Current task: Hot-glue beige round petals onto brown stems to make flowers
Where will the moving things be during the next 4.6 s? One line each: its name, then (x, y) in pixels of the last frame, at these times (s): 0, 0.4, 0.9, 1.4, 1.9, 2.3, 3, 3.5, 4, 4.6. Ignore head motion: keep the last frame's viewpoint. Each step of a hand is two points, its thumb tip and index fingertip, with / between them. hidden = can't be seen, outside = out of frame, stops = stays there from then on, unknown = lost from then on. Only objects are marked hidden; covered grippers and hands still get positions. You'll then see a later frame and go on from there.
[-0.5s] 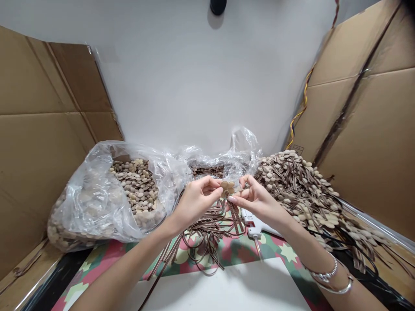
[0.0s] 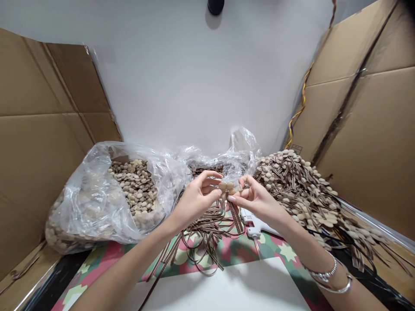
beige round-petal flower: (226, 187) (226, 187) (223, 188) (223, 189) (224, 191) (224, 193) (228, 200) (234, 199) (231, 194) (286, 154)
folded brown stem: (234, 213) (236, 213) (232, 212) (228, 211) (228, 212) (233, 215) (233, 224) (226, 213) (230, 219) hidden
left hand: (223, 192)/(223, 179) (229, 195)/(230, 185) (225, 195)/(228, 186) (224, 195)/(226, 187) (225, 198)/(229, 190) (229, 200)/(229, 194) (226, 198)/(229, 194) (226, 188)/(227, 192) (234, 212)/(237, 219) (216, 198)/(215, 204)
right hand: (232, 196)/(240, 189) (232, 197)/(240, 190) (234, 200)/(239, 192) (233, 201)/(237, 196) (231, 200)/(231, 197) (231, 199)/(231, 198) (237, 196)/(227, 186) (243, 198)/(239, 197) (233, 190)/(236, 191) (283, 152)/(283, 153)

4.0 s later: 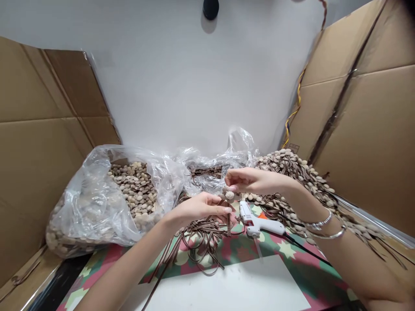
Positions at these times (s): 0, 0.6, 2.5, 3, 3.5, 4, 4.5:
beige round-petal flower: (229, 194) (282, 154) hidden hidden hidden hidden hidden
beige round-petal flower: hidden hidden hidden hidden (123, 168) (198, 187) (249, 244)
left hand: (233, 211)/(236, 218) (215, 198)/(214, 205) (142, 206)/(146, 197) (140, 192)/(141, 192) (132, 169)/(121, 175) (201, 190)/(201, 194) (252, 240)/(262, 252)
right hand: (231, 190)/(234, 191) (279, 151)/(280, 153) (270, 211)/(267, 206) (258, 229)/(261, 226) (278, 213)/(259, 207) (260, 228)/(250, 213) (268, 189)/(243, 193)

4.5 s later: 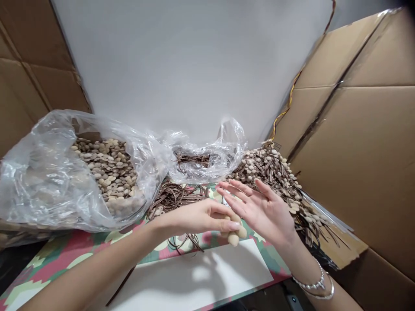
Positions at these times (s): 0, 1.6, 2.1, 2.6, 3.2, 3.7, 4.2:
white hot glue gun: (235, 212) (235, 212) (235, 212) (235, 212) (233, 210) (262, 207) hidden
beige round-petal flower: (236, 232) (213, 202) (197, 203) (195, 184) (195, 183) (202, 184) (197, 177)
left hand: (240, 227)/(247, 238) (217, 201)/(220, 213) (203, 201)/(205, 210) (200, 180)/(200, 185) (197, 177)/(194, 185) (201, 179)/(201, 185) (196, 179)/(199, 175)
right hand: (257, 180)/(233, 182) (218, 226)/(214, 222) unknown

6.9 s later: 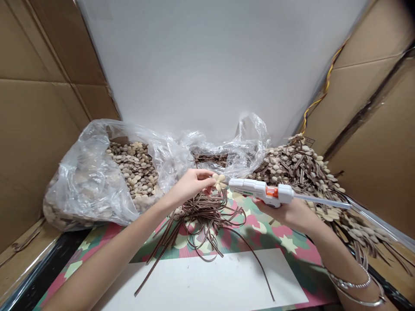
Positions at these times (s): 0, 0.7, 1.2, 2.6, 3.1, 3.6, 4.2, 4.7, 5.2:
white hot glue gun: (263, 191) (265, 191) (262, 190) (252, 212) stops
beige round-petal flower: (219, 182) (219, 179) (215, 173) (203, 171) (202, 171) (207, 194) (200, 199) (223, 181) (225, 184)
left hand: (217, 181)/(222, 183) (216, 179)/(220, 178) (212, 174)/(215, 170) (200, 174)/(199, 174) (200, 175)/(198, 175) (202, 195)/(206, 194) (196, 198)/(200, 196) (218, 188)/(222, 184) (218, 187)/(222, 185)
right hand: (256, 202)/(269, 209) (259, 203)/(270, 209) (262, 196)/(261, 199) (248, 236)/(255, 239) (210, 204)/(206, 202) (211, 190)/(209, 188) (225, 189)/(226, 189) (215, 170)/(214, 171) (216, 167)/(214, 160)

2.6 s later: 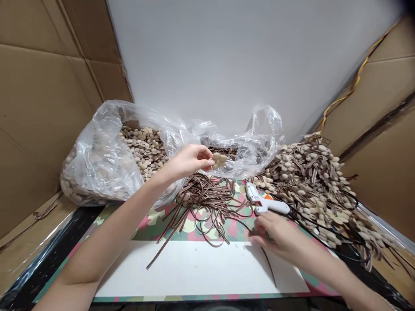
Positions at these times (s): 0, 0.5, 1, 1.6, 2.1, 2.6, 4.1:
beige round-petal flower: (219, 160) (218, 160) (221, 182) (214, 187) (240, 171) (241, 174) (244, 177)
left hand: (216, 162)/(214, 163) (216, 163)/(213, 163) (216, 183)/(219, 183) (211, 185)/(214, 185) (236, 177)/(238, 174) (234, 176)/(237, 175) (237, 179)/(238, 178)
right hand: (255, 227)/(261, 231) (218, 194)/(214, 192) (224, 180)/(222, 177) (240, 179)/(241, 180) (232, 159)/(230, 160) (233, 156)/(230, 150) (233, 156)/(230, 161)

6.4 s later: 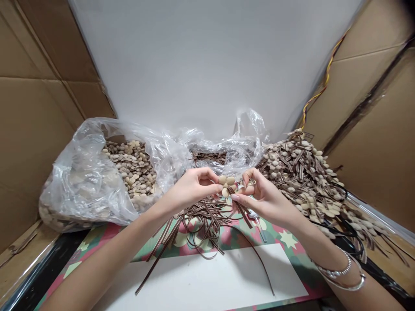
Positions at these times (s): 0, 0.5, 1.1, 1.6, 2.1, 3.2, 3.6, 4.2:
beige round-petal flower: (227, 186) (228, 184) (226, 184) (226, 183) (229, 186) (231, 190) (231, 194) (239, 187)
left hand: (224, 188)/(221, 186) (229, 191)/(229, 180) (228, 192)/(228, 183) (230, 194)/(233, 182) (225, 188)/(235, 187) (226, 190)/(236, 189) (231, 191)/(239, 189) (225, 188)/(226, 183)
right hand: (236, 194)/(246, 189) (234, 196)/(246, 190) (236, 194)/(240, 187) (236, 189)/(235, 191) (236, 190)/(233, 189) (235, 195)/(231, 195) (237, 190)/(236, 196) (245, 183)/(251, 191)

